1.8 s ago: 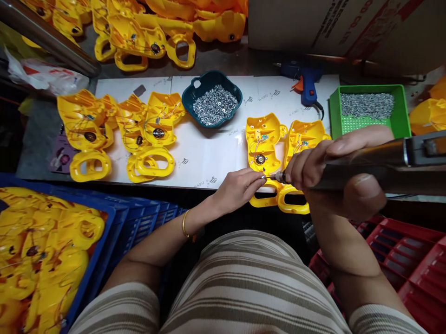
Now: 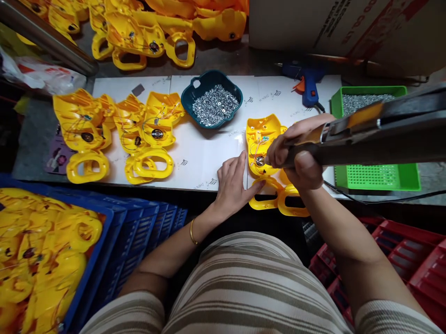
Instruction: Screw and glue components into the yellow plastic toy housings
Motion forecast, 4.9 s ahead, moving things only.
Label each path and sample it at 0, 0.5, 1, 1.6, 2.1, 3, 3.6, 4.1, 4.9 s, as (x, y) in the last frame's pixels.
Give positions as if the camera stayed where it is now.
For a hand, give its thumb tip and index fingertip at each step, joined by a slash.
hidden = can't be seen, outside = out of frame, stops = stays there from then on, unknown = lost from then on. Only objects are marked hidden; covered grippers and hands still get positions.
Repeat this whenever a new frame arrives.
electric screwdriver: (362, 137) hidden hidden outside outside stops
blue glue gun: (307, 78) (307, 78) (307, 78) (307, 78) (307, 78) (352, 73) (357, 197) (345, 204) (343, 202)
yellow toy housing: (263, 158) (263, 156) (260, 162) (265, 157) (256, 151) (237, 149) (244, 145) (253, 140) (257, 141)
yellow toy housing: (294, 186) (294, 186) (294, 186) (306, 165) (279, 174) (253, 178) (265, 177) stops
left hand: (265, 182)/(247, 151) (260, 177)/(250, 156) (257, 175)/(251, 171) (279, 218)/(296, 202) (242, 201)/(244, 198) (201, 186)/(222, 184) (286, 192)/(286, 151) (288, 194)/(290, 150) (288, 193)/(292, 152)

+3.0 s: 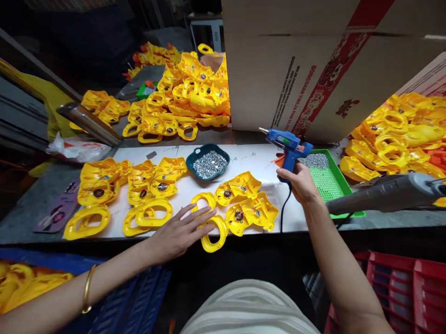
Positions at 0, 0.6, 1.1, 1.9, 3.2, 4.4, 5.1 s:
blue glue gun: (291, 147) (320, 224) (317, 233) (315, 231) (317, 212) (293, 189) (293, 187)
yellow toy housing: (229, 193) (232, 190) (237, 186) (240, 187) (239, 185) stops
yellow toy housing: (242, 216) (254, 215) (255, 214) (254, 215) (254, 214) (245, 214) (245, 214)
left hand: (198, 229)/(217, 225) (272, 228)/(266, 192) (275, 230)/(269, 192) (274, 229)/(270, 193) (272, 215)/(265, 185) (262, 191)/(256, 166) (263, 193)/(255, 167)
right hand: (275, 168)/(278, 164) (307, 245)/(302, 233) (310, 249)/(303, 245) (306, 246)/(303, 251) (308, 230)/(302, 232) (286, 201)/(286, 206) (287, 200)/(291, 205)

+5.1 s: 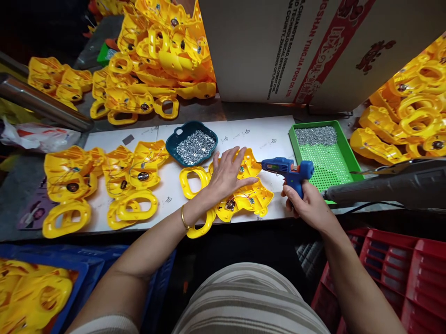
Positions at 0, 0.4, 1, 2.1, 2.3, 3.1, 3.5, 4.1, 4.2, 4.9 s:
blue glue gun: (291, 172) (295, 167) (270, 120) (274, 120) stops
left hand: (256, 180)/(246, 150) (254, 178)/(242, 149) (250, 186)/(239, 155) (237, 229)/(220, 197) (237, 229)/(221, 199) (231, 220)/(223, 196) (249, 205)/(253, 202) (259, 207)/(261, 207) (259, 206)/(261, 206) (265, 202)/(263, 203)
right hand: (283, 187)/(287, 193) (286, 182)/(285, 182) (267, 116)/(268, 126) (246, 211)/(243, 207) (236, 212)/(236, 208) (237, 206)/(236, 204) (257, 208)/(253, 204) (268, 208)/(262, 208) (271, 209)/(265, 206) (277, 212)/(269, 197)

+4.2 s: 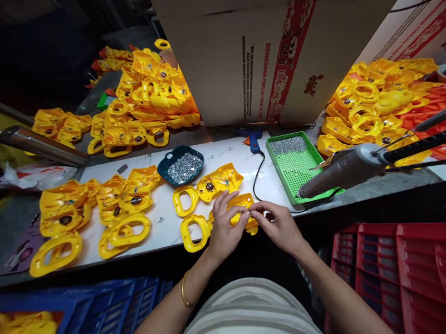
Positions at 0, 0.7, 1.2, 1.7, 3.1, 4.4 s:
left hand: (246, 210)/(248, 211) (252, 207)/(251, 209) (253, 208)/(252, 211) (247, 218)/(248, 218) (203, 192)/(204, 188) (234, 168)/(233, 170)
right hand: (255, 211)/(251, 209) (263, 214)/(257, 203) (260, 209)/(255, 202) (251, 215)/(248, 213) (204, 179)/(205, 180) (235, 164)/(234, 168)

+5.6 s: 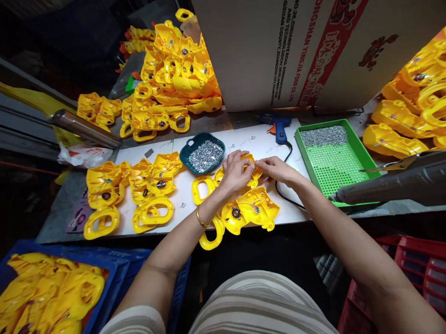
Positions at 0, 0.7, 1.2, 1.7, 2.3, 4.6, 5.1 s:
yellow toy housing: (233, 176) (228, 176) (227, 176) (226, 175) (224, 217) hidden hidden
yellow toy housing: (241, 212) (241, 212) (241, 212) (241, 212) (231, 229) hidden hidden
left hand: (253, 165)/(253, 171) (245, 166)/(245, 170) (244, 167)/(244, 172) (247, 165)/(246, 163) (255, 211)/(253, 195) unknown
right hand: (251, 163)/(254, 172) (248, 164)/(244, 170) (247, 165)/(245, 172) (244, 161)/(241, 165) (250, 209)/(241, 200) unknown

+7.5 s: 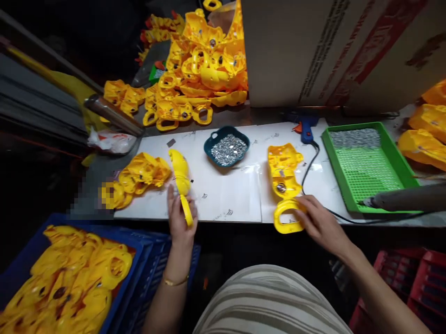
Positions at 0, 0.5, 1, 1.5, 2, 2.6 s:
yellow toy housing: (284, 184) (291, 185) (290, 186) (290, 186) (290, 186) (294, 184)
yellow toy housing: (181, 181) (208, 184) (217, 194) (230, 201) (262, 197) (264, 193)
yellow toy housing: (136, 178) (136, 178) (136, 178) (151, 176) (140, 180) (150, 177)
left hand: (182, 194)/(178, 189) (210, 199)/(195, 182) (230, 209)/(212, 190) (183, 192)/(182, 182) (177, 176)/(170, 164) (265, 210)/(255, 184)
right hand: (298, 213)/(293, 203) (308, 212)/(303, 201) (238, 217)/(238, 204) (270, 221)/(256, 207) (280, 220)/(277, 209) (293, 220)/(288, 208)

